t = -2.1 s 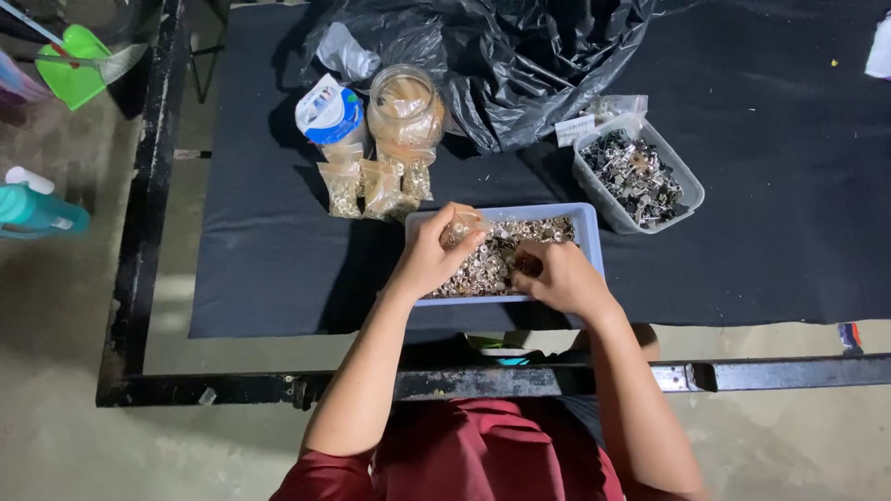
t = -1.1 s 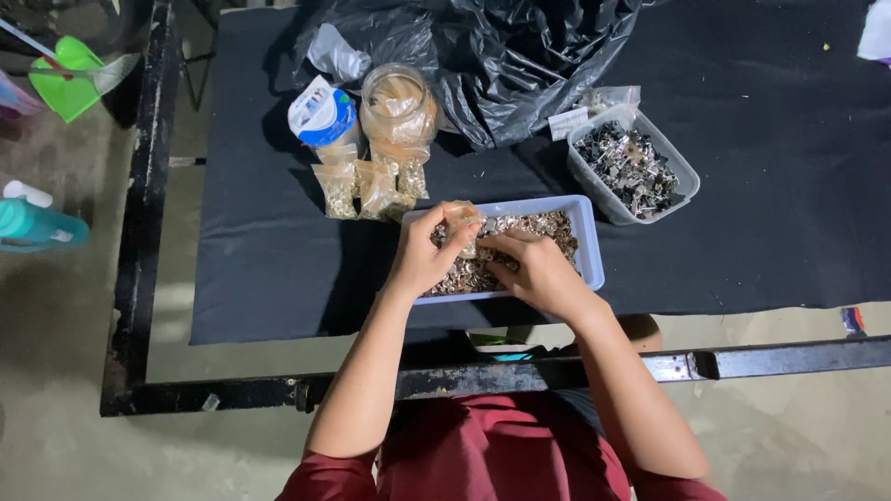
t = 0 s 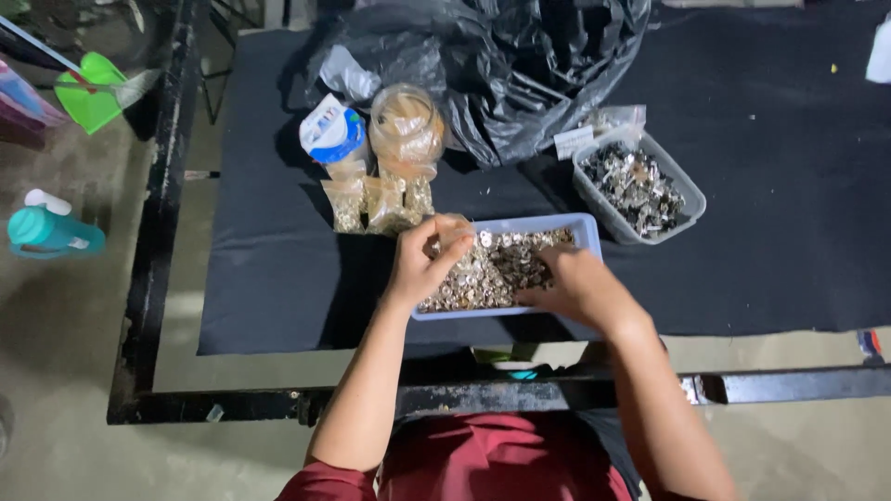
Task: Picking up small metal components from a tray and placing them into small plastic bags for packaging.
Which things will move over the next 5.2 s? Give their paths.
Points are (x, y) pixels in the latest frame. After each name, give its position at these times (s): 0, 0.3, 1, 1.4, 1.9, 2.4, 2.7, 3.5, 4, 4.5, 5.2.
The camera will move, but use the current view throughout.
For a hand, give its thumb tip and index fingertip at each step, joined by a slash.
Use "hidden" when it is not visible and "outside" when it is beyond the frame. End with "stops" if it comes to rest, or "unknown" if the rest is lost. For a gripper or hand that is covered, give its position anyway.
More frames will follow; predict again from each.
small clear zip bag of metal parts: (457, 242) (452, 245) (513, 266) (597, 255) (603, 265) (594, 270) (602, 271) stops
left hand: (473, 238)/(469, 229) (472, 242)/(467, 235) (533, 276)/(530, 257) (556, 238)/(554, 227) (572, 293)/(579, 271) (527, 277)/(531, 281) (493, 261)/(493, 272) (570, 267)/(568, 251) (519, 270)/(524, 259) (497, 285)/(497, 262) (547, 281)/(569, 256)
right hand: (515, 297)/(534, 263) (482, 284)/(478, 254) (521, 298)/(519, 251) (570, 261)/(577, 260) (583, 266)/(586, 278) (577, 271)/(579, 273) (586, 260)/(584, 275) (601, 258)/(593, 287) (593, 255)/(584, 274) (590, 258)/(580, 261) (593, 258)/(587, 260)

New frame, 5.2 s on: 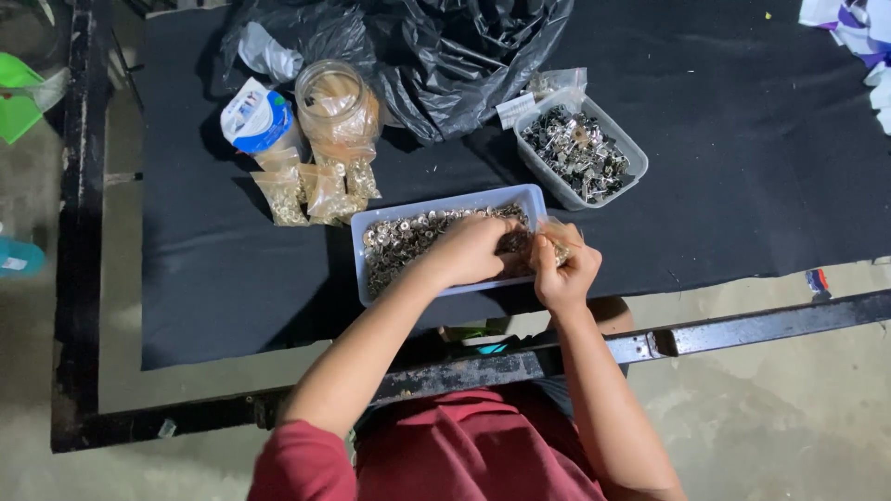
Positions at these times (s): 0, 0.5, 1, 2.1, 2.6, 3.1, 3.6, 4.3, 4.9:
small clear zip bag of metal parts: (554, 245) (552, 243) (550, 244) (510, 233) (520, 224) (499, 225) (482, 232) (475, 240) (470, 218)
left hand: (498, 259)/(520, 231) (411, 268)/(417, 235) (508, 290)/(482, 254) (453, 237)/(462, 229) (459, 242)/(475, 233) (456, 238)/(454, 239) (457, 221)/(460, 226) (487, 255)/(479, 238) (485, 238)/(461, 184)
right hand: (539, 232)/(535, 234) (537, 233)/(532, 233) (535, 232)/(529, 242) (510, 228)/(496, 231) (495, 224)/(508, 227) (474, 241)/(486, 218) (467, 251)/(468, 233) (475, 260)/(464, 231) (470, 240)/(477, 221)

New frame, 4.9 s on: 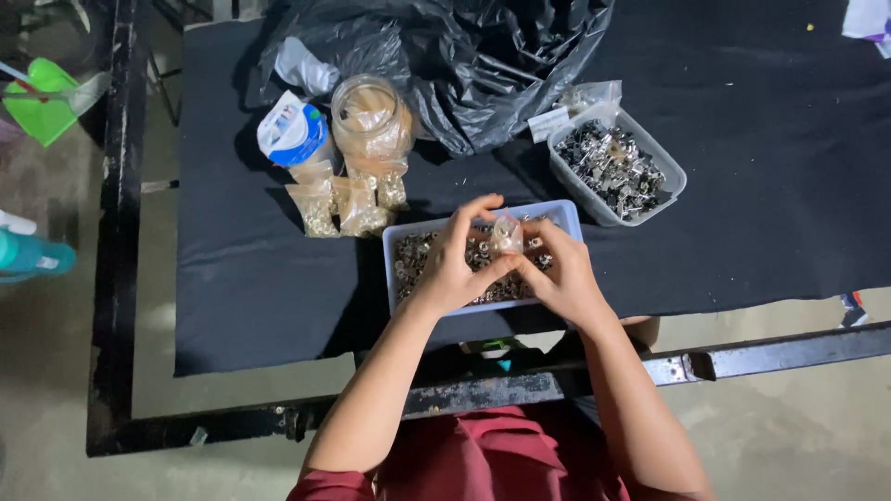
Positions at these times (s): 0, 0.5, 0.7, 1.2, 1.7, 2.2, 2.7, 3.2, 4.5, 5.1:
small clear zip bag of metal parts: (505, 235) (469, 222) (471, 224) (477, 226) (475, 222) (481, 228) (483, 234) (480, 227) (478, 229) (486, 235)
left hand: (521, 256)/(498, 201) (483, 223)/(473, 212) (489, 225)/(477, 214) (493, 231)/(476, 217) (493, 226)/(475, 212) (501, 231)/(485, 217) (500, 235)/(486, 223) (500, 232)/(485, 222) (501, 233)/(485, 223) (505, 243)/(491, 226)
right hand: (504, 257)/(512, 237) (520, 243)/(549, 175) (489, 264)/(491, 236) (495, 269)/(492, 260) (489, 272)/(491, 243) (494, 272)/(489, 263) (496, 278)/(487, 268) (500, 265)/(493, 251) (501, 252)/(504, 244) (515, 243)/(514, 235)

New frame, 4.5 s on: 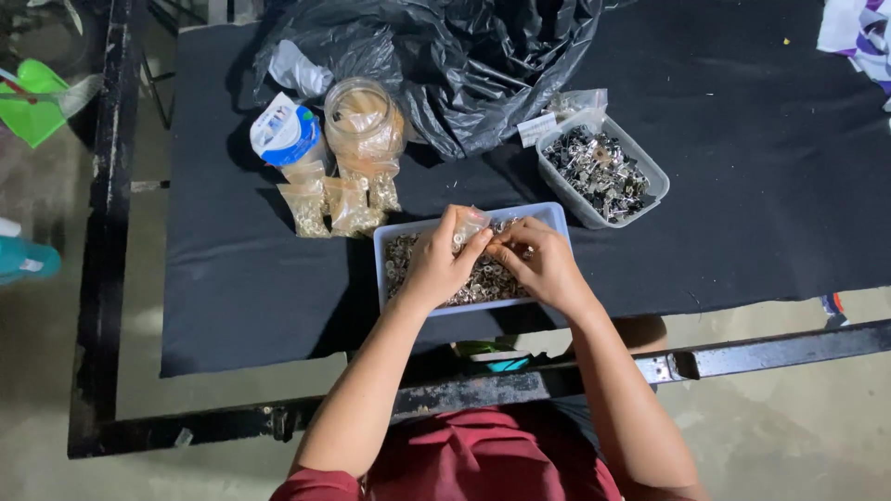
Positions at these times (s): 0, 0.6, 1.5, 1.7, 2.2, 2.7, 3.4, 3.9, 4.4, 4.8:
small clear zip bag of metal parts: (469, 228) (476, 234) (457, 225) (455, 222) (462, 227) (463, 229) (463, 225) (408, 216) (400, 246) (419, 240)
left hand: (491, 233)/(475, 223) (496, 242)/(481, 226) (480, 225)/(458, 215) (477, 223)/(456, 214) (482, 227)/(460, 215) (484, 230)/(462, 218) (484, 228)/(462, 214) (436, 211)/(418, 199) (420, 243)/(411, 235) (431, 235)/(444, 216)
right hand: (492, 251)/(495, 244) (505, 242)/(504, 235) (490, 264)/(482, 250) (481, 265)/(489, 235) (482, 276)/(476, 264) (503, 249)/(495, 232) (487, 254)/(481, 241) (450, 280)/(439, 265) (414, 294)/(420, 283) (478, 263)/(469, 258)

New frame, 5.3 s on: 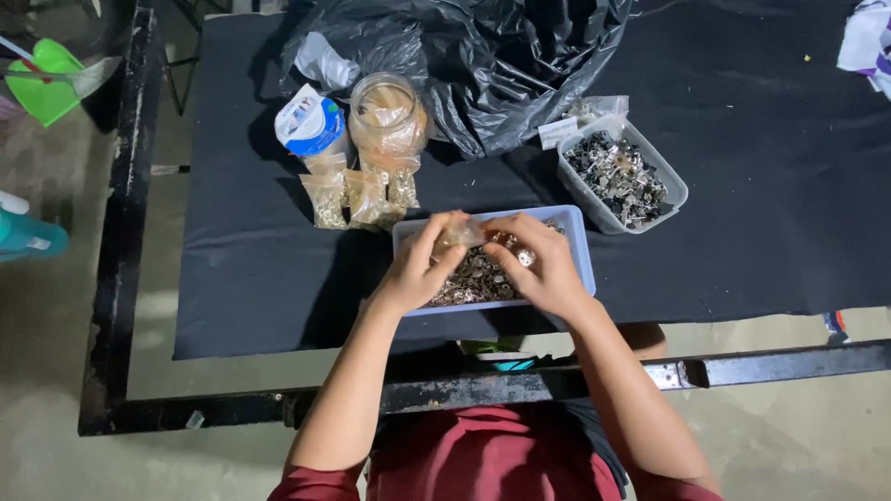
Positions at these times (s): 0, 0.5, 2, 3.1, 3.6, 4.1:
small clear zip bag of metal parts: (458, 235) (436, 239) (411, 226) (403, 224) (407, 229) (421, 234)
left hand: (463, 248)/(466, 221) (445, 227)/(446, 210) (423, 216)/(419, 203) (385, 213)/(390, 195) (391, 214)/(395, 199) (427, 228)/(433, 218)
right hand: (485, 247)/(479, 236) (476, 230)/(466, 208) (450, 251)/(448, 245) (436, 266)/(426, 242) (434, 266)/(423, 262) (468, 239)/(463, 228)

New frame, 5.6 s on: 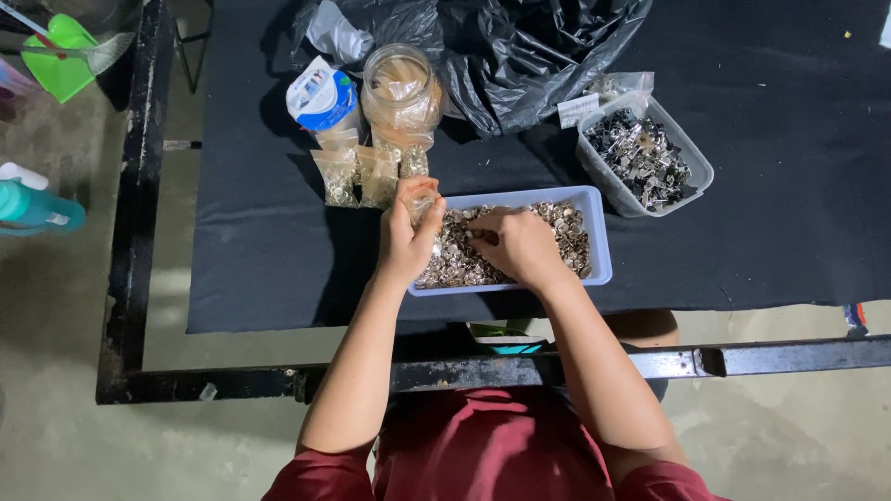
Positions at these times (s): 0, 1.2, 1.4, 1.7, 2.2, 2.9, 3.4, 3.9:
small clear zip bag of metal parts: (419, 206) (444, 217) (452, 218) (453, 226) (489, 230) (567, 233) (543, 229) (557, 235)
left hand: (436, 199)/(432, 185) (468, 219)/(458, 195) (466, 222)/(460, 199) (470, 234)/(468, 208) (516, 235)/(505, 211) (471, 239)/(471, 234) (519, 217)/(529, 217) (546, 229)/(559, 224)
right hand: (477, 243)/(472, 228) (476, 222)/(468, 217) (478, 207)/(477, 207) (472, 216)/(469, 218) (494, 253)/(484, 220) (548, 250)/(564, 215) (536, 255)/(560, 247) (540, 253)/(563, 245)

